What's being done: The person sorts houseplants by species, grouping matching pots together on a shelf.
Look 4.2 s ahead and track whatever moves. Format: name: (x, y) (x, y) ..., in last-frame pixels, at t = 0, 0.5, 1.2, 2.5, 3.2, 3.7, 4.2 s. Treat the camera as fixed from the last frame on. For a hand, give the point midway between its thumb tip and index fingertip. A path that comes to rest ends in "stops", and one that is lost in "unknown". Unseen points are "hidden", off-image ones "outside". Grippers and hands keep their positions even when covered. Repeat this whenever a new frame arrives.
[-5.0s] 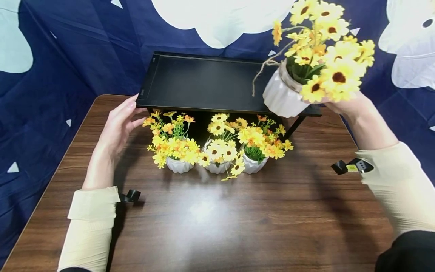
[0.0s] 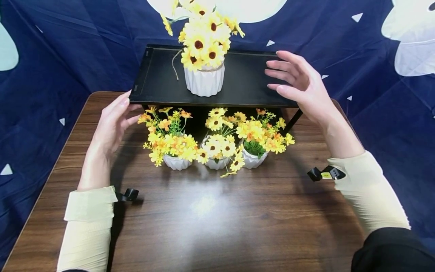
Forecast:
right hand: (273, 69) (280, 88) (259, 128) (235, 169) (233, 166) (230, 165) (224, 160)

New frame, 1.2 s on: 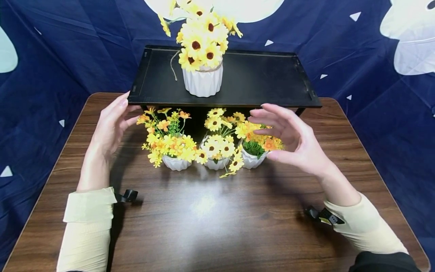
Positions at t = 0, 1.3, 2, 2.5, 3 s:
right hand: (258, 129) (234, 169) (232, 166) (229, 165) (223, 160)

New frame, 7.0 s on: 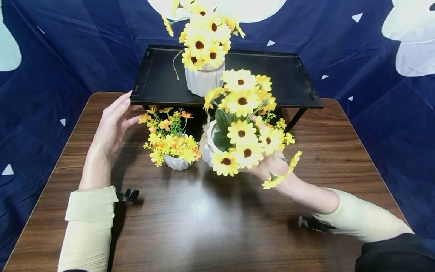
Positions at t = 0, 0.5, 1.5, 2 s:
yellow dark-centered daisies in white pot: (238, 130) (252, 105) (282, 52) (274, 52)

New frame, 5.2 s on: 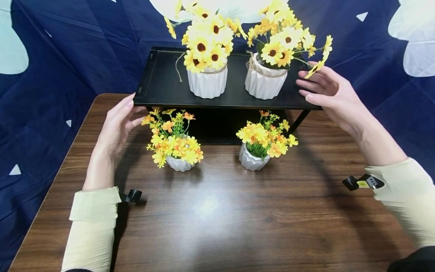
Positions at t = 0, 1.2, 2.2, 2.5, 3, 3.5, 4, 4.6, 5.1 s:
yellow-orange small flowers in white pot: (262, 141) (262, 141) (262, 141) (262, 141) (262, 141) (261, 141) (260, 142) (248, 139) (231, 131)
right hand: (303, 79) (300, 120) (285, 133) (280, 140) (267, 146) (257, 152) (256, 152) (246, 148) (228, 141)

